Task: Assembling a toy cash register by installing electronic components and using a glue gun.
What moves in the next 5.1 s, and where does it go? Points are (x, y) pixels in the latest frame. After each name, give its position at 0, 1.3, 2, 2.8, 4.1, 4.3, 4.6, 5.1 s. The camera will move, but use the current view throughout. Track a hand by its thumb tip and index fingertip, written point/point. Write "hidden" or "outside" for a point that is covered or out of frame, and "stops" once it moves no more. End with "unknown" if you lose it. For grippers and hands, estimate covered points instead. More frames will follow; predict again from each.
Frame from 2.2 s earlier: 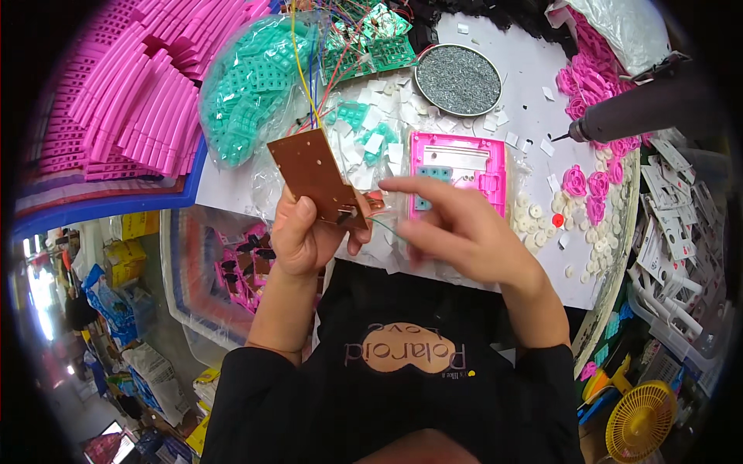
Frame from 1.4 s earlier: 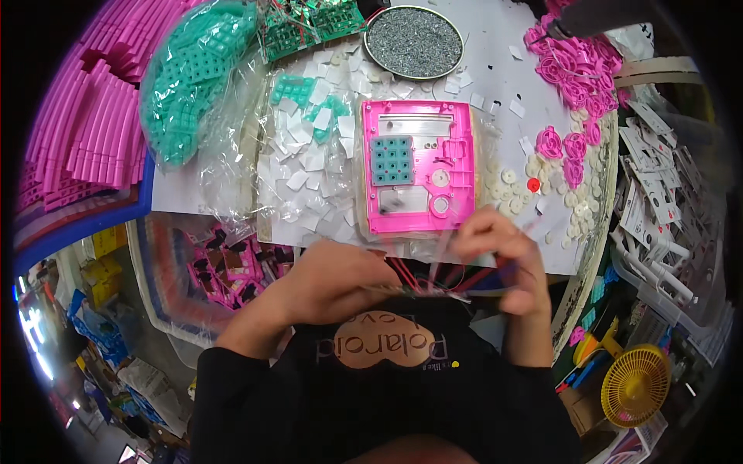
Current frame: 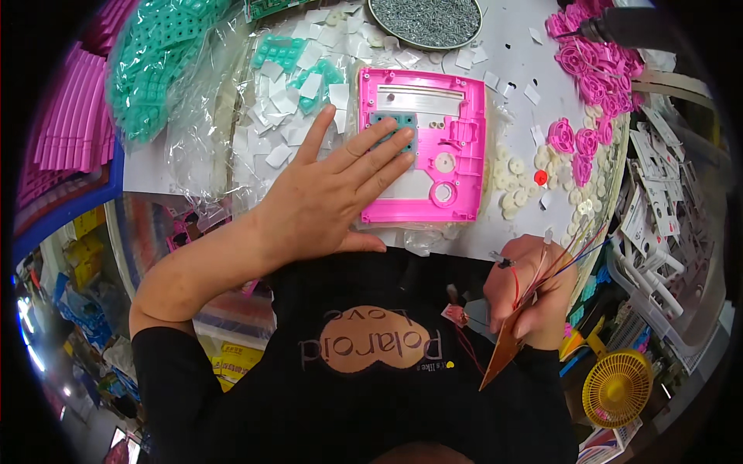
brown circuit board with wires: (504, 348) (495, 328) (432, 175) (400, 136) stops
small copper foil piece: (455, 314) (452, 293) (463, 236) (456, 218) (463, 220) (463, 220) (453, 206) hidden
left hand: (379, 244)/(404, 156) (392, 204)/(410, 130) (353, 224)/(367, 161) (356, 206)/(349, 169) (392, 182)/(387, 166) (390, 179)/(393, 155) (390, 174)/(405, 143) (391, 174)/(404, 144)
right hand: (522, 351)/(499, 320) (510, 350)/(489, 314) (429, 166)/(418, 140) (388, 120)/(386, 93) (398, 114)/(398, 67) (457, 140)/(472, 84) (455, 214)/(470, 187) (456, 183)/(453, 171)

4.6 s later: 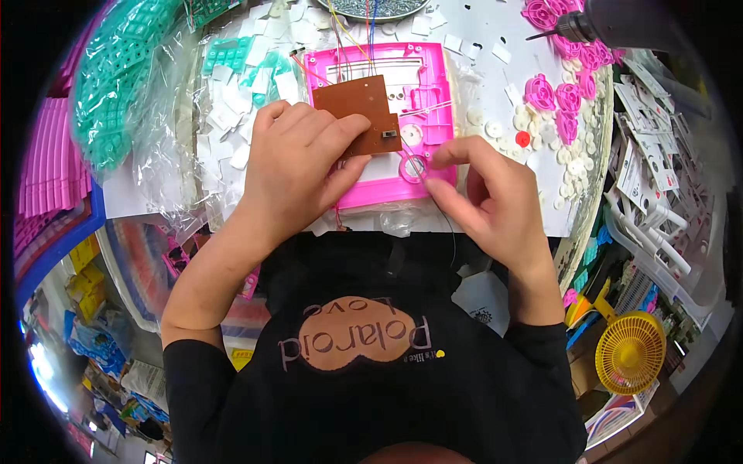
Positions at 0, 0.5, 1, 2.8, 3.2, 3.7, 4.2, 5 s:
small copper foil piece: (426, 181) hidden hidden hidden (401, 182) (401, 182) (402, 180) (385, 160)
left hand: (357, 157)/(365, 122) (357, 156)/(364, 123) (360, 156)/(366, 121) (363, 156)/(369, 121) (363, 156)/(368, 123) (363, 155)/(367, 122) (361, 154)/(369, 121) (370, 177)/(364, 164)
right hand: (430, 189)/(442, 158) (428, 157)/(423, 143) (399, 184)/(406, 181) (407, 186)/(422, 187) (417, 221)/(435, 215) (495, 142)/(500, 122) (421, 183)/(423, 175) (400, 167)/(402, 159)

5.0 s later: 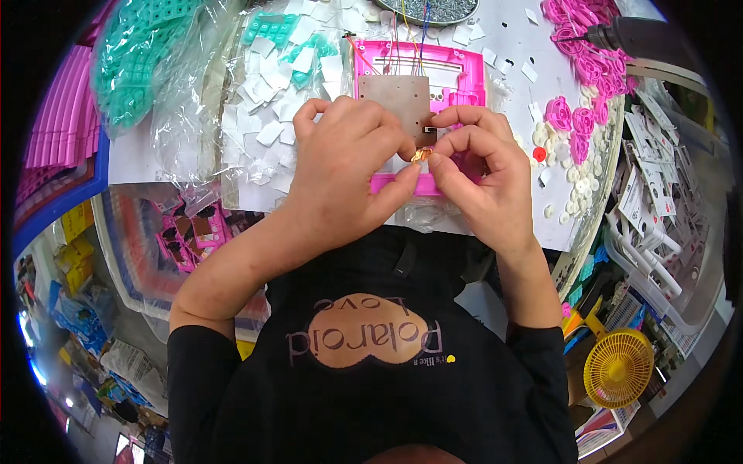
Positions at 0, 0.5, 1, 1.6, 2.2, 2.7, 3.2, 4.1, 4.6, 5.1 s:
small copper foil piece: (421, 154) (420, 152) (420, 157) (417, 159) (411, 153) (421, 148) (425, 148) (421, 170) (424, 196) (425, 185)
left hand: (402, 169)/(401, 155) (402, 164)/(400, 156) (402, 165)/(398, 159) (391, 162)/(390, 156) (388, 159)/(382, 155) (391, 157)/(394, 144) (401, 162)/(405, 152) (412, 177)/(408, 168) (417, 191)/(412, 201) (401, 182)/(394, 185)
right hand: (434, 163)/(436, 157) (431, 168)/(434, 160) (431, 168)/(434, 164) (436, 170)/(441, 163) (440, 166)/(446, 147) (438, 160)/(444, 148) (436, 159)/(442, 148) (440, 181)/(449, 167) (441, 206)/(447, 190) (442, 201)/(451, 191)

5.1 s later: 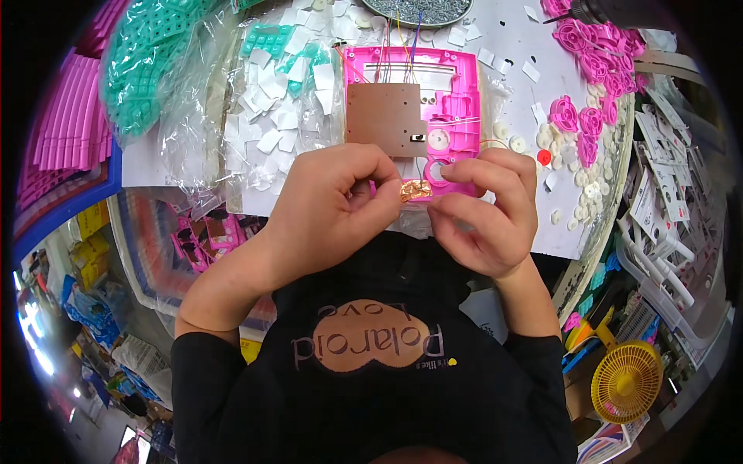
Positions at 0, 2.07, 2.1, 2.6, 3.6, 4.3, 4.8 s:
small copper foil piece: (416, 190) (414, 175) (414, 175) (422, 163) (417, 164) (420, 160) (416, 174)
left hand: (392, 188)/(385, 190) (404, 186)/(400, 182) (404, 186)/(400, 182) (411, 184)/(407, 178) (409, 184)/(402, 181) (405, 171)/(408, 155) (397, 183)/(404, 170)
right hand: (436, 207)/(441, 196) (425, 174)/(427, 173) (425, 173)/(427, 173) (435, 155)/(427, 155) (436, 165)/(445, 141) (432, 176)/(443, 156) (433, 182)/(426, 167)

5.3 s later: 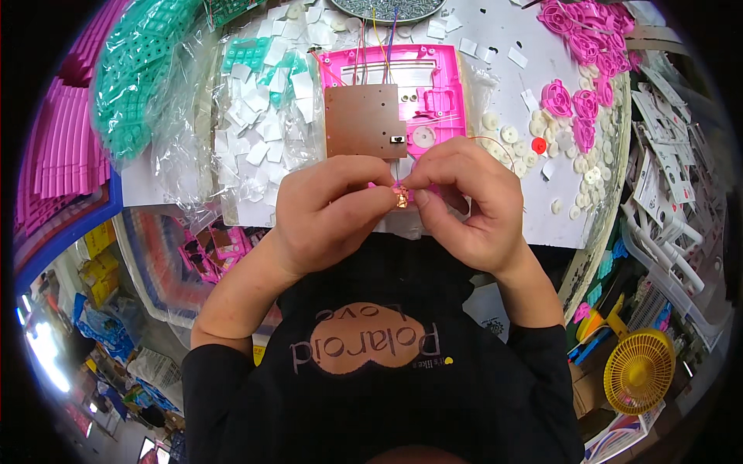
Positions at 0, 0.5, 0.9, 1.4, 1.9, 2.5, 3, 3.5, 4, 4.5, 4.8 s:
small copper foil piece: (401, 197) (403, 202) (399, 200) (394, 193) (401, 204) (400, 203) (400, 198) (399, 194) (396, 196) (381, 202) (378, 209)
left hand: (385, 198)/(398, 194) (381, 209)/(399, 203) (383, 208)/(397, 203) (375, 196)/(384, 189) (383, 206)/(390, 196) (383, 205)/(388, 196) (382, 202)/(386, 191) (382, 204)/(384, 192) (380, 207)/(381, 196) (370, 203)/(369, 193) (363, 220)/(368, 208)
right hand: (422, 196)/(415, 180) (422, 212)/(423, 197) (410, 212)/(411, 201) (414, 202)/(423, 203) (407, 210)/(410, 202) (407, 206)/(407, 190) (406, 202)/(407, 193) (406, 200)/(410, 194) (401, 205)/(401, 197) (387, 176)/(378, 131) (387, 182)/(376, 135)

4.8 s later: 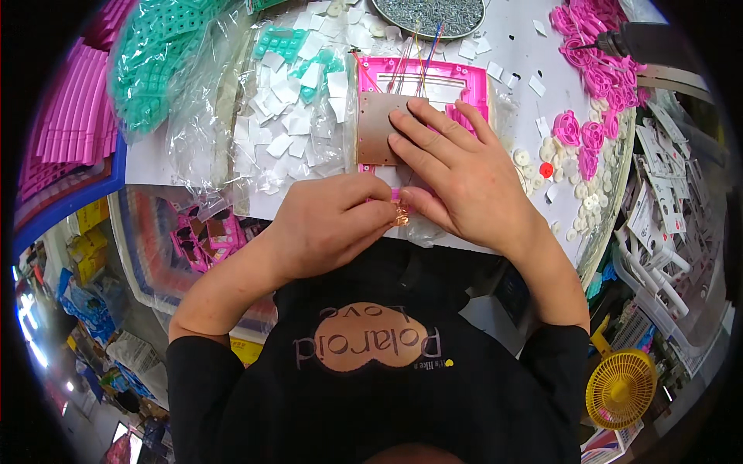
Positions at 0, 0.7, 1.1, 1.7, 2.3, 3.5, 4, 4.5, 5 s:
small copper foil piece: (399, 215) (403, 213) (403, 213) (403, 213) (404, 210) (412, 213) (390, 185) (387, 183) (386, 180)
left hand: (379, 223)/(388, 213) (358, 185)/(373, 141) (358, 179)/(374, 137) (357, 171)/(377, 128) (361, 171)/(379, 128) (388, 220)/(405, 217) (364, 225)/(366, 210) (366, 220)/(378, 202) (367, 220)/(374, 202)
right hand: (406, 190)/(403, 143) (405, 185)/(407, 139) (410, 181)/(406, 134) (423, 172)/(405, 130) (428, 222)/(421, 210) (414, 196)/(428, 212) (404, 185)/(413, 178) (405, 184)/(406, 174) (410, 186)/(401, 171)

